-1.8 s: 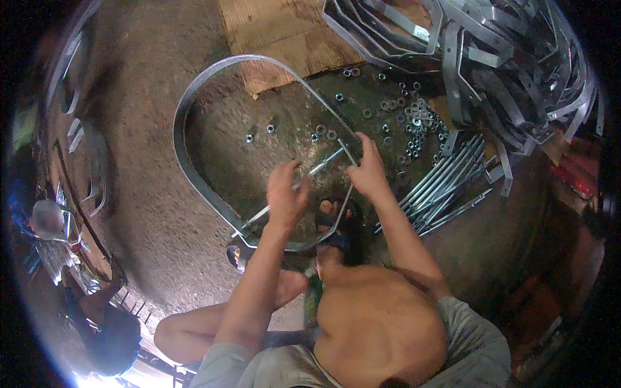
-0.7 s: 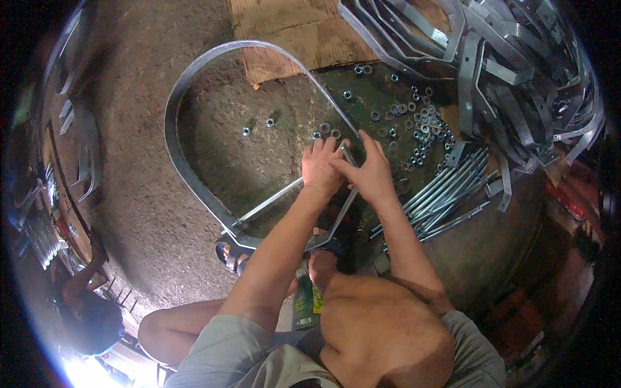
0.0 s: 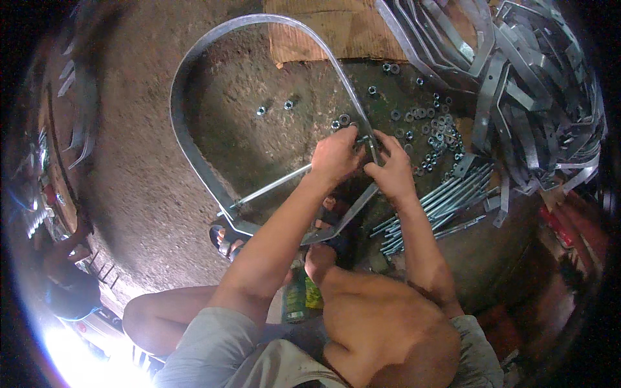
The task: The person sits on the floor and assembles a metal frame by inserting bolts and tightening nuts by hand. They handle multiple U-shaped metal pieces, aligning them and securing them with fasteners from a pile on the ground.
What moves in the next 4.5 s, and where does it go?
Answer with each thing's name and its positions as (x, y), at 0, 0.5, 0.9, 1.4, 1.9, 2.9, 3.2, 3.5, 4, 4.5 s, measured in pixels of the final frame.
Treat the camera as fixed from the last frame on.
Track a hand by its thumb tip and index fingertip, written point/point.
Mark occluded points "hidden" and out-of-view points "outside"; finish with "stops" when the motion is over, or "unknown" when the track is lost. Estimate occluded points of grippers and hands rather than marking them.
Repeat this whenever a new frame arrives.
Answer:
angular steel bracket: (306, 238) (307, 238) (307, 238) (308, 239) (316, 237) (315, 236) (318, 236) (318, 236) (308, 237) (308, 238)
left hand: (363, 148)/(353, 137) (365, 148)/(356, 138) (365, 146)/(357, 137) (364, 144)/(356, 138) (367, 122)/(346, 118) (369, 124)/(346, 119) (370, 124)/(346, 118) (370, 124)/(348, 117) (366, 143)/(352, 125) (361, 146)/(355, 134)

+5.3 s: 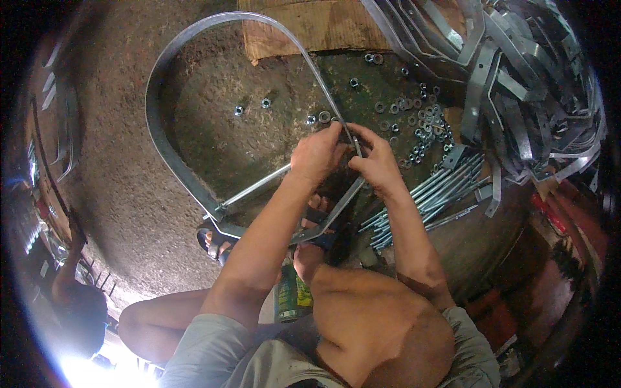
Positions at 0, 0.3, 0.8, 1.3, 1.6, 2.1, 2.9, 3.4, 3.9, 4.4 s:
U-shaped steel band: (190, 32) (188, 33) (184, 37) (186, 36) (188, 36) (185, 38) (187, 37) (179, 42) (183, 37) (186, 37)
left hand: (343, 149)/(336, 130) (345, 149)/(337, 133) (343, 143)/(342, 127) (345, 120)/(332, 120) (354, 117)/(329, 113) (353, 116)/(338, 135) (352, 119)/(337, 141) (342, 134)/(338, 139) (345, 128)/(336, 138) (352, 118)/(335, 139)
right hand: (353, 161)/(348, 128) (352, 162)/(348, 129) (355, 160)/(358, 119) (351, 164)/(353, 128) (352, 164)/(356, 128) (354, 165)/(356, 127) (352, 166)/(355, 128) stops

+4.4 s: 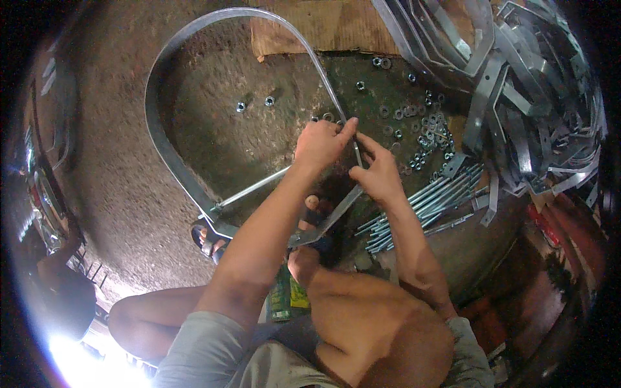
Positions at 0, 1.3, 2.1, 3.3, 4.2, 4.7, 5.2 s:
U-shaped steel band: (191, 27) (175, 41) (174, 46) (193, 28) (191, 30) stops
left hand: (356, 121)/(336, 141) (356, 120)/(341, 140) (358, 120)/(342, 138) (351, 128)/(339, 137) (361, 156)/(341, 140) stops

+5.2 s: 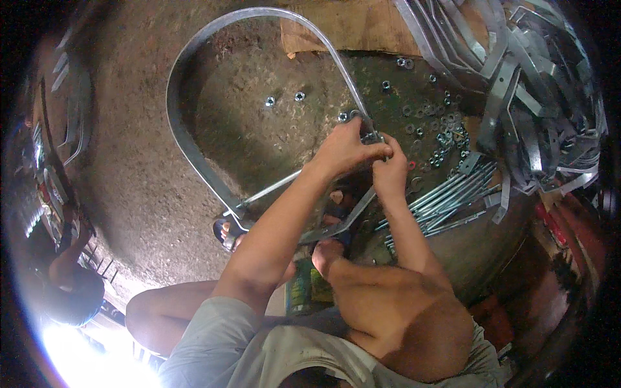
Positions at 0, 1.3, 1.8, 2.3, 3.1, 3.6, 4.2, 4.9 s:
U-shaped steel band: (214, 25) (207, 30) (215, 25) (211, 11) (89, 77) (75, 116) (78, 92) (103, 38)
angular steel bracket: (312, 236) (312, 236) (313, 236) (313, 234) (291, 261) (291, 283) (286, 291) (304, 266)
threaded steel rod: (299, 174) (297, 176) (298, 176) (301, 179) (237, 225) hidden hidden hidden
left hand: (385, 151)/(362, 134) (379, 152)/(363, 130) (372, 130)/(360, 126) (376, 116)/(365, 128) (215, 101)/(268, 106) (169, 173)/(217, 146) (164, 205)/(200, 184) (206, 79)/(264, 94)
right hand: (379, 160)/(381, 134) (376, 162)/(377, 126) (375, 150)/(381, 130) (366, 163)/(377, 148) (279, 194)/(286, 149) (248, 246)/(241, 204) (244, 264)/(235, 218) (328, 196)/(352, 151)

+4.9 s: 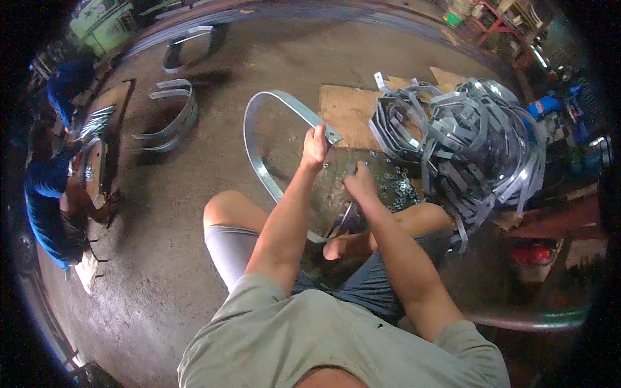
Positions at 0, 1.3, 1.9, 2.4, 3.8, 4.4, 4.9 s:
U-shaped steel band: (260, 95) (283, 126) (287, 124) (288, 125) (287, 121) (283, 123) (279, 124)
angular steel bracket: (323, 240) (311, 231) (309, 238) (312, 239) (305, 238) stops
left hand: (320, 123)/(328, 134) (353, 197)/(349, 186) (268, 227)/(253, 231) (279, 235)/(261, 234) (249, 229)/(264, 228) stops
right hand: (342, 176)/(350, 164) (372, 160)/(367, 151) (319, 211)/(328, 209) (321, 212)/(330, 211) (311, 198)/(318, 195) (312, 197)/(316, 190) (347, 195)/(355, 192)

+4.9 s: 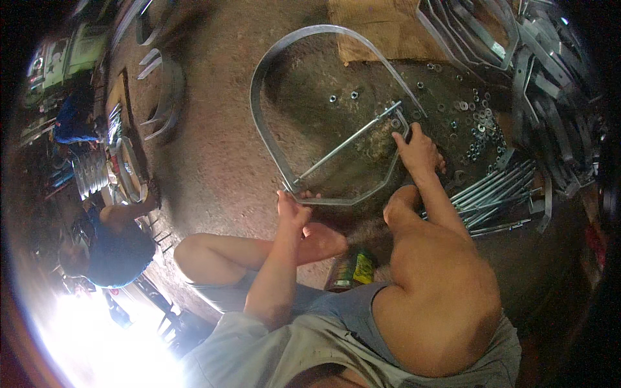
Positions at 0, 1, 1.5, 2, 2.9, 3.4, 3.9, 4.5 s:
angular steel bracket: (338, 202) (363, 205) (363, 204) (361, 203) (363, 202) stops
left hand: (277, 191)/(296, 185) (386, 136)/(376, 121) (384, 128)/(377, 116) (387, 134)/(378, 122) (388, 136)/(379, 126) (392, 132)/(387, 123) (392, 131)/(386, 117) (393, 136)/(390, 125)
right hand: (399, 134)/(413, 127) (400, 131)/(404, 126) (394, 130)/(399, 122) (408, 125)/(414, 118) (411, 117)/(407, 119) (403, 119)/(398, 119) (430, 126)/(437, 121) (416, 108)/(418, 95)

